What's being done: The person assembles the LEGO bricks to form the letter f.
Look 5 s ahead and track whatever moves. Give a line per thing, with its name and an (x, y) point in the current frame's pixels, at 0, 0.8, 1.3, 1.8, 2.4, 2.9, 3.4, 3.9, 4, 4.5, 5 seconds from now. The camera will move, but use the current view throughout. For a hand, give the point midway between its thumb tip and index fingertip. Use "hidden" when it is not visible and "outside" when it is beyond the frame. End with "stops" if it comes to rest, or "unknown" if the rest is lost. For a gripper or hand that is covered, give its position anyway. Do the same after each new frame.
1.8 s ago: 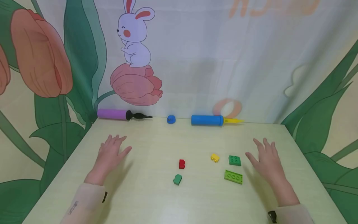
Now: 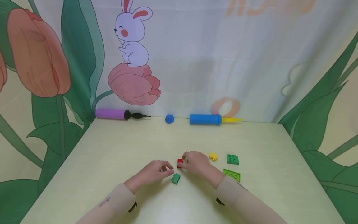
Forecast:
small green brick: (176, 179) (176, 178) (178, 178) (177, 176) (172, 166) stops
small red brick: (180, 163) (180, 165) (180, 161) (185, 160) (188, 158) (185, 158) (180, 156) (174, 158) stops
left hand: (174, 166) (177, 172) (179, 173) (178, 170) (174, 163) (170, 163) (171, 160) stops

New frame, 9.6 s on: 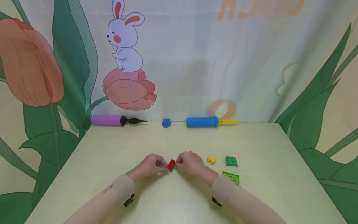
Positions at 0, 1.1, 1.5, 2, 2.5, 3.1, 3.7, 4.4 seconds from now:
long lime green plate: (231, 178) (231, 178) (231, 178) (231, 178) (226, 176) (214, 166) (201, 163) (191, 162)
right hand: (176, 161) (186, 160) (205, 165) (219, 172) (221, 171) (208, 164) (199, 158) (191, 158)

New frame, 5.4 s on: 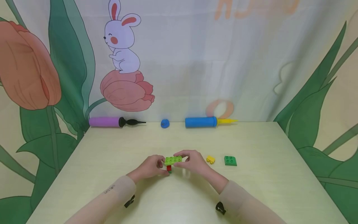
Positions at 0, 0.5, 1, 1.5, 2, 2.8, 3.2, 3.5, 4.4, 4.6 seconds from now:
right hand: (175, 156) (172, 158) (172, 159) (172, 160) (172, 160) (172, 160) (179, 156) (196, 153) (207, 156) (207, 157)

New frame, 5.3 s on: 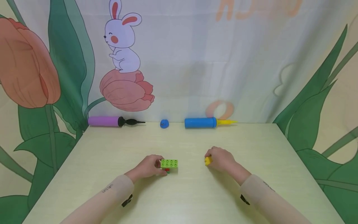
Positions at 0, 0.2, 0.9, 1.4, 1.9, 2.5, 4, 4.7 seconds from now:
small yellow brick: (208, 161) (205, 159) (195, 152) (188, 154) (179, 155) (172, 157) (168, 160) (167, 161)
right hand: (204, 158) (202, 156) (192, 150) (186, 152) (178, 153) (172, 156) (168, 158) (167, 159)

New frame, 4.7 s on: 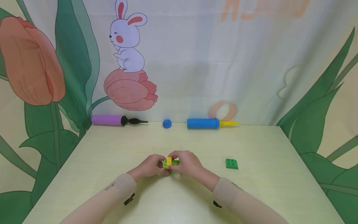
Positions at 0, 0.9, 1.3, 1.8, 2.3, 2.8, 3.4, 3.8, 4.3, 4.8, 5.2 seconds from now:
wide green plate: (232, 164) (232, 164) (232, 164) (232, 164) (232, 164) (231, 163) (225, 160) (212, 158) (193, 157) (181, 157) (175, 158)
right hand: (169, 159) (172, 159) (190, 152) (215, 155) (227, 158) (227, 160) (221, 157) (210, 155) (191, 154) (179, 154) (174, 154)

